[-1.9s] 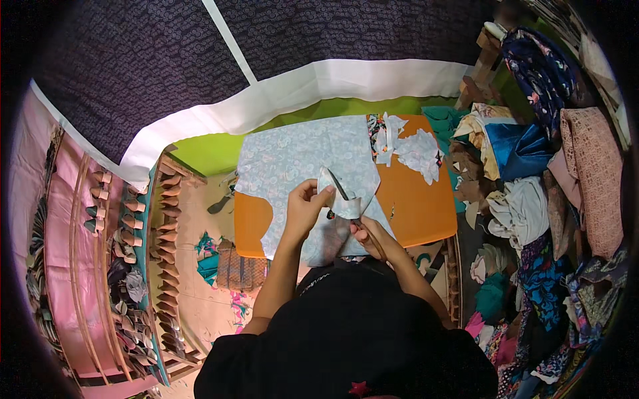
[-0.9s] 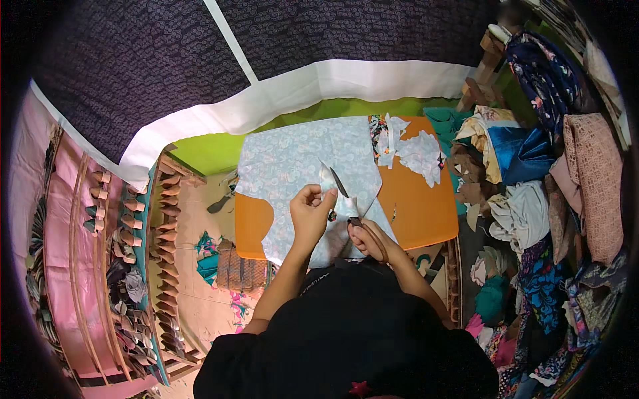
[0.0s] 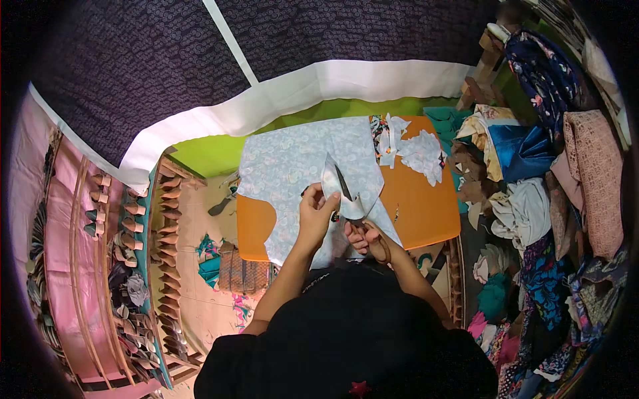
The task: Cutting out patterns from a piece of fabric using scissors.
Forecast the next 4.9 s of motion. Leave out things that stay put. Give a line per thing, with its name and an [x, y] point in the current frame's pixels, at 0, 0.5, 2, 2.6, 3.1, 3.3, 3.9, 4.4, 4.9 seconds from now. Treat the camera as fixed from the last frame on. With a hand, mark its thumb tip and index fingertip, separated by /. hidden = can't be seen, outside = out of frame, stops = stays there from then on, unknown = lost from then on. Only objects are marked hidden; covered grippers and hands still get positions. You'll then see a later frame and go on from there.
left hand: [337, 193]/[333, 188] [332, 193]/[344, 181] [338, 196]/[343, 198] [332, 195]/[336, 197] [337, 201]/[342, 201] [338, 203]/[343, 203] [341, 206]/[344, 201] [345, 204]/[337, 201] [345, 206]/[343, 196]
right hand: [376, 232]/[348, 234] [374, 233]/[348, 237] [356, 236]/[354, 236] [385, 232]/[348, 235] [379, 232]/[345, 236] [376, 231]/[344, 235] [354, 231]/[345, 229] [375, 228]/[341, 229] [353, 234]/[351, 223]

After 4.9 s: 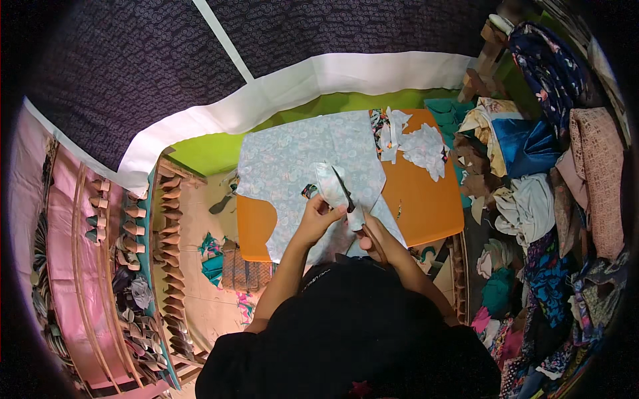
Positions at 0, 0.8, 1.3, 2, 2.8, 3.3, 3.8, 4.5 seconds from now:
small pale floral fabric piece: [335, 192] [340, 201] [341, 202] [341, 212] [344, 216] [336, 203] stops
left hand: [345, 208]/[343, 196] [337, 193]/[337, 185] [337, 197]/[340, 198] [335, 207]/[335, 207] [338, 213]/[338, 212] [334, 199]/[335, 192] [331, 195]/[329, 191] [334, 198]/[335, 191]
right hand: [354, 234]/[352, 222] [353, 232]/[342, 233] [362, 235]/[341, 233] [362, 229]/[348, 233] [364, 230]/[343, 231] [352, 234]/[345, 230] [355, 240]/[348, 224] [357, 238]/[343, 229]

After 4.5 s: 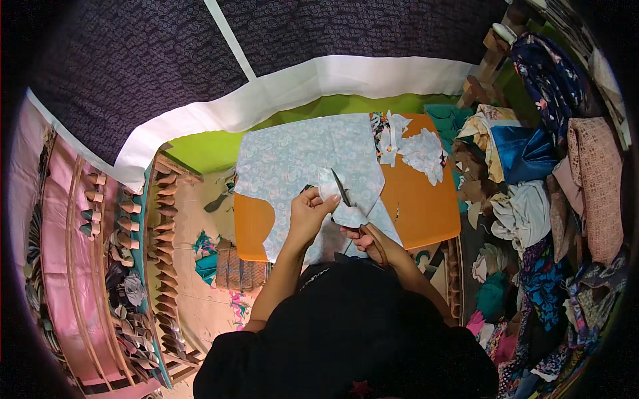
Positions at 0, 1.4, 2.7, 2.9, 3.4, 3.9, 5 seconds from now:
large metal tailor's scissors: [351, 210] [353, 211] [352, 208] [352, 206] [353, 207] [351, 208] [328, 211]
small pale floral fabric piece: [339, 202] [339, 205] [336, 201] [336, 200] [337, 201] [337, 203] [313, 209]
left hand: [336, 198]/[337, 191] [337, 199]/[336, 194] [335, 196]/[333, 191] [335, 195]/[334, 189] [336, 198]/[336, 191] [335, 198]/[336, 194] [312, 198]/[310, 198]
right hand: [358, 239]/[343, 230] [356, 236]/[348, 233] [352, 239]/[350, 235] [353, 236]/[351, 235] [356, 239]/[353, 234] [352, 233]/[354, 235] [331, 242]/[328, 237]

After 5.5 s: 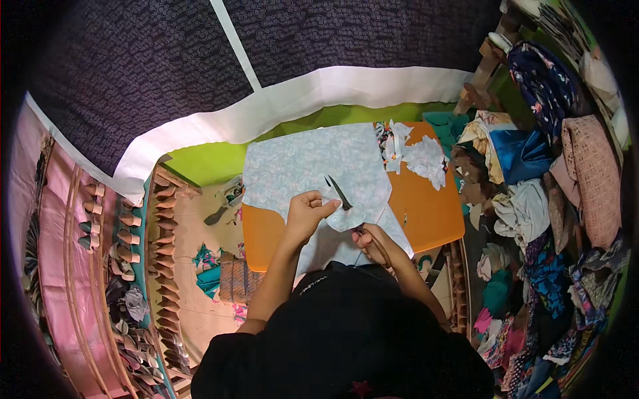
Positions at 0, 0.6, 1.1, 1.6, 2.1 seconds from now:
large metal tailor's scissors: [351, 212] [372, 199] stops
small pale floral fabric piece: [340, 212] [361, 198] stops
left hand: [338, 201]/[333, 204] [354, 186]/[352, 195] stops
right hand: [356, 237]/[356, 237] [379, 222]/[377, 225] [385, 219]/[382, 222] [383, 221]/[379, 226] [379, 227]/[376, 229]

